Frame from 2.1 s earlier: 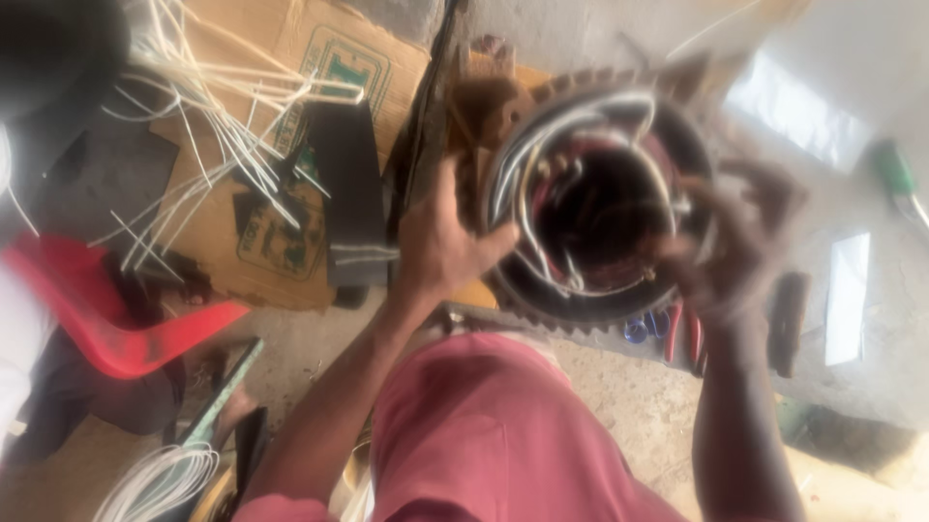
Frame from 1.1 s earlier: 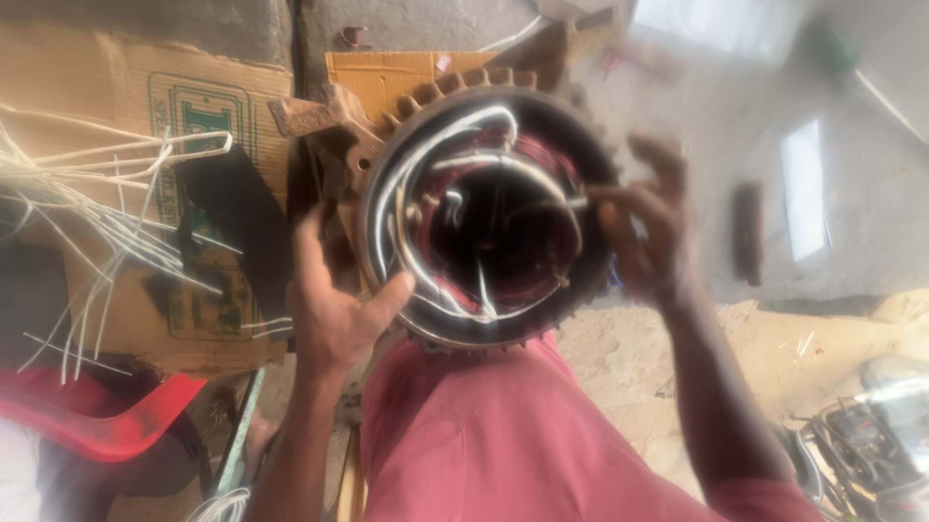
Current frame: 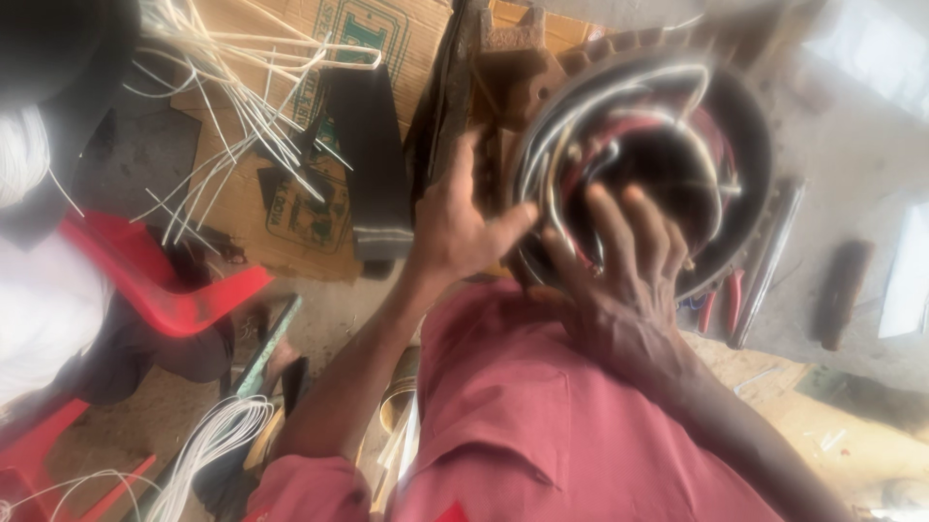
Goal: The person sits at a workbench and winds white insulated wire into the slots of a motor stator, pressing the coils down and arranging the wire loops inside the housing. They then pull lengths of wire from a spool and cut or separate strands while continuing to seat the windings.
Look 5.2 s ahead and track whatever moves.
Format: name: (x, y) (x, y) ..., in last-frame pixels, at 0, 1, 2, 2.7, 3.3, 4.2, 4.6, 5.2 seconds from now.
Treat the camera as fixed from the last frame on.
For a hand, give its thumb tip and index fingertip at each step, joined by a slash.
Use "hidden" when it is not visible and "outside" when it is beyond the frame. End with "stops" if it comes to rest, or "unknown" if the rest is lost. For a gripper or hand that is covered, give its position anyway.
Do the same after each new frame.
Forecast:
motor stator with windings: (643, 171) (640, 176) (614, 184) (609, 188) (624, 185) (622, 185) (614, 184) (628, 172)
left hand: (531, 209)/(476, 121) (540, 211)/(479, 125) (521, 220)/(473, 137) (523, 224)/(473, 140) (529, 219)/(478, 133) (535, 213)/(483, 133) (535, 211)/(481, 118) (534, 203)/(475, 118)
right hand: (528, 296)/(547, 234) (514, 286)/(540, 228) (632, 189)/(650, 124) (675, 203)/(705, 180) (599, 226)/(634, 166) (542, 226)/(564, 158) (532, 227)/(564, 153) (513, 280)/(532, 238)

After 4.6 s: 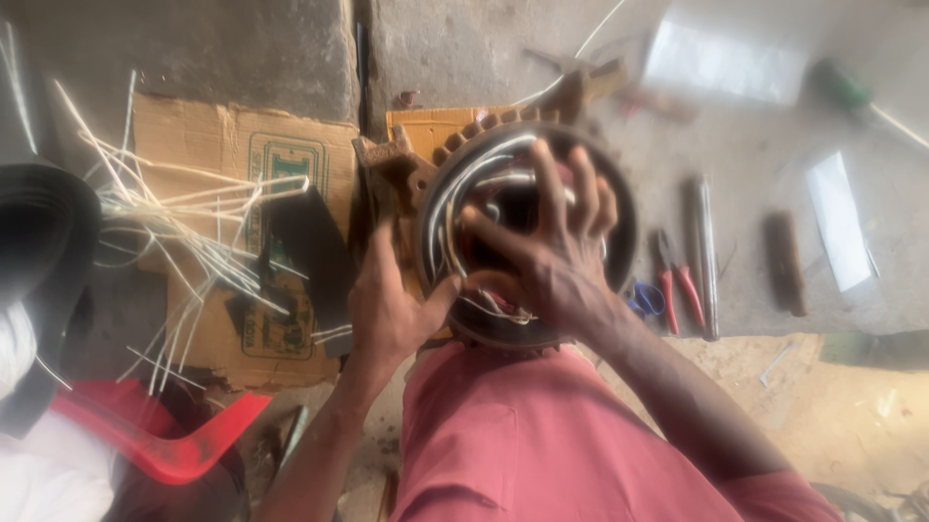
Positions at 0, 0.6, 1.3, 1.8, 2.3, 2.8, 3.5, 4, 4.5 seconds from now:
right hand: (465, 290)/(474, 221) (463, 341)/(468, 299) (487, 285)/(497, 191) (623, 172)/(591, 186) (593, 224)/(620, 225) (473, 355)/(475, 298) (459, 370)/(465, 294) (477, 304)/(484, 216) (506, 250)/(533, 171)

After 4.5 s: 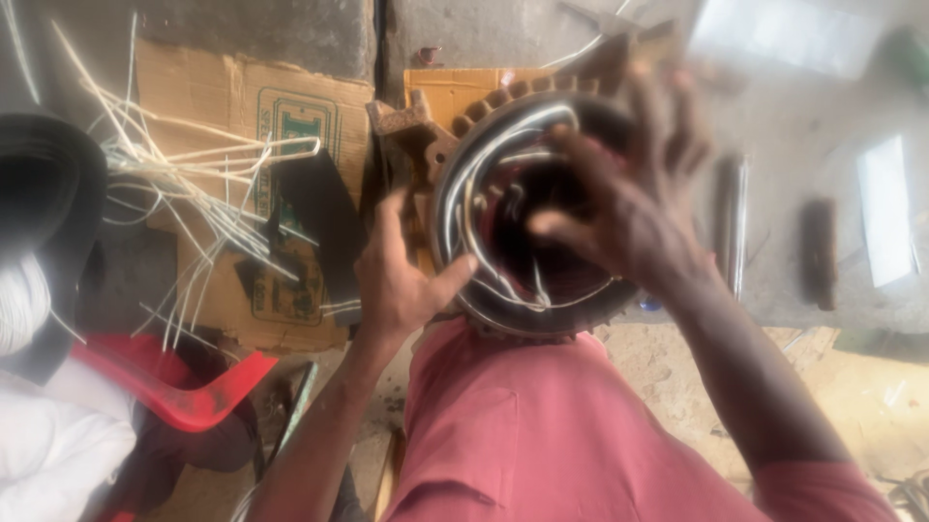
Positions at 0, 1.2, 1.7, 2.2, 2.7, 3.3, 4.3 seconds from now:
motor stator with windings: (549, 210) (546, 206) (551, 209) (545, 210) (535, 218) (533, 199) (547, 202)
left hand: (472, 255)/(411, 189) (469, 249)/(402, 180) (473, 251)/(408, 186) (547, 121)/(557, 7) (549, 144)/(569, 65) (547, 129)/(562, 59) (548, 121)/(569, 61)
right hand: (527, 228)/(562, 142) (605, 195)/(636, 141) (473, 239)/(488, 200) (581, 204)/(569, 151) (714, 202)/(640, 174) (663, 233)/(631, 200) (490, 312)/(516, 283)

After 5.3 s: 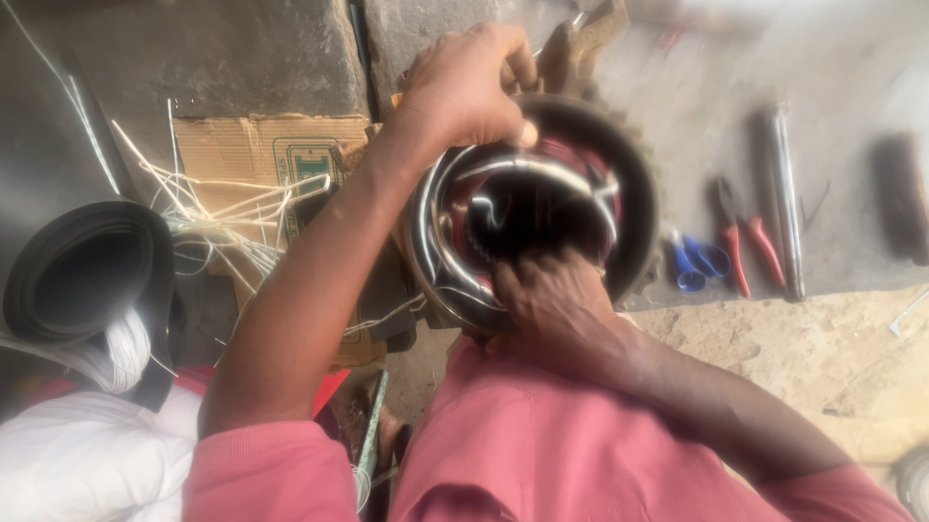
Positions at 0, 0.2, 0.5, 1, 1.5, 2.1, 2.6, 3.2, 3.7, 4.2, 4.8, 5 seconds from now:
motor stator with windings: (534, 213) (533, 215) (528, 214) (527, 208) (532, 196) (534, 190) (539, 185) (544, 183) (545, 184) (537, 197) (540, 188) (540, 186)
left hand: (520, 144)/(526, 81) (515, 141)/(522, 82) (509, 141)/(517, 77) (516, 138)/(522, 70) (534, 122)/(534, 56) (546, 91)/(534, 61) (514, 125)/(485, 102) (547, 315)/(530, 343) (493, 296)/(487, 300) (497, 185)/(449, 116) (490, 142)/(463, 29) (523, 204)/(477, 164)
right hand: (490, 346)/(514, 278) (490, 339)/(516, 280) (495, 320)/(505, 265) (699, 122)/(675, 112) (628, 224)/(618, 206) (571, 311)/(600, 241) (575, 302)/(606, 227) (586, 293)/(620, 219) (583, 304)/(615, 225) (573, 308)/(607, 233) (570, 309)/(602, 241) (572, 306)/(599, 239)

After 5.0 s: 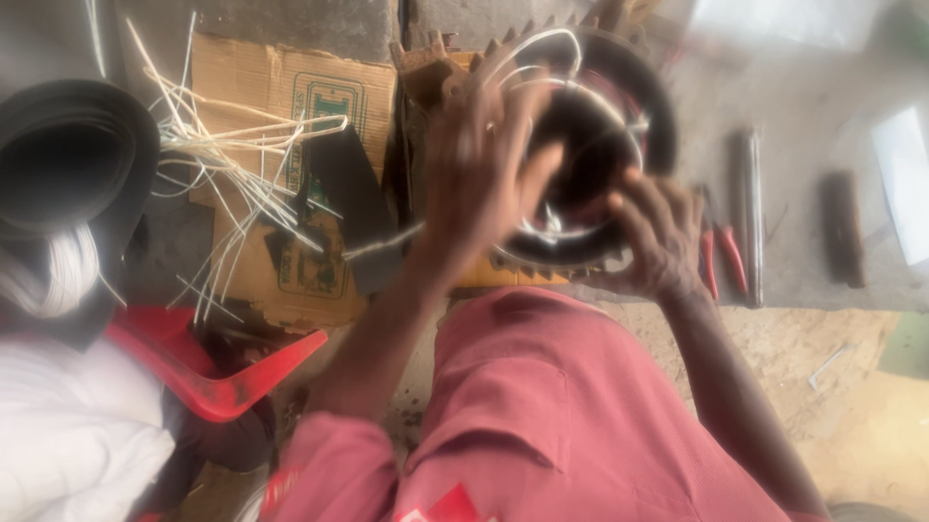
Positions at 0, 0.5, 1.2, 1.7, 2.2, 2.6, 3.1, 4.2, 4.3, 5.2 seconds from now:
left hand: (552, 148)/(531, 82) (531, 269)/(505, 296) (519, 262)/(493, 257) (527, 282)/(504, 256) (527, 285)/(495, 274) (521, 286)/(488, 283) (525, 269)/(495, 274) (513, 248)/(497, 268) (511, 252)/(496, 272) (563, 66)/outside
right hand: (568, 275)/(613, 196) (567, 272)/(614, 192) (580, 291)/(616, 189) (534, 237)/(542, 131) (559, 157)/(559, 74) (672, 133)/(657, 155) (611, 150)/(638, 95) (630, 140)/(725, 71) (589, 171)/(680, 123) (607, 135)/(576, 99)

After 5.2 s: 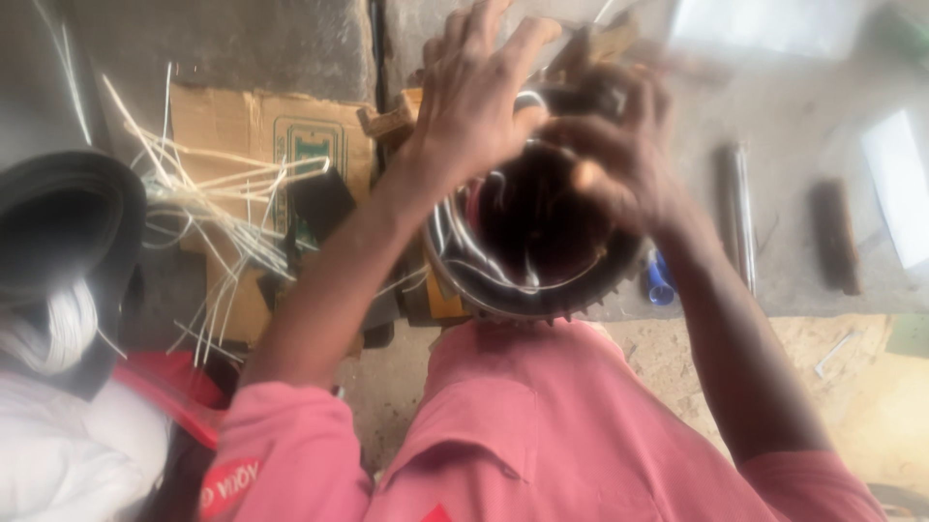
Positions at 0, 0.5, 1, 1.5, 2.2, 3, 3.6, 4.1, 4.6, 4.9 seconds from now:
motor stator with windings: (534, 203) (523, 204) (520, 196) (520, 192) (520, 200) (513, 200) (531, 194) (538, 193) (542, 188) (542, 182)
left hand: (537, 107)/(547, 14) (518, 127)/(540, 51) (517, 116)/(534, 64) (509, 111)/(530, 62) (496, 121)/(517, 72) (503, 119)/(518, 68) (524, 113)/(512, 89) (532, 326)/(524, 306) (547, 331)/(529, 271) (509, 286)/(500, 277)
right hand: (581, 186)/(552, 140) (639, 229)/(609, 182) (547, 324)/(574, 247) (509, 313)/(541, 256) (470, 324)/(505, 299) (611, 159)/(590, 157) (548, 331)/(570, 246) (535, 319)/(578, 254) (540, 313)/(584, 248) (546, 311)/(589, 242)

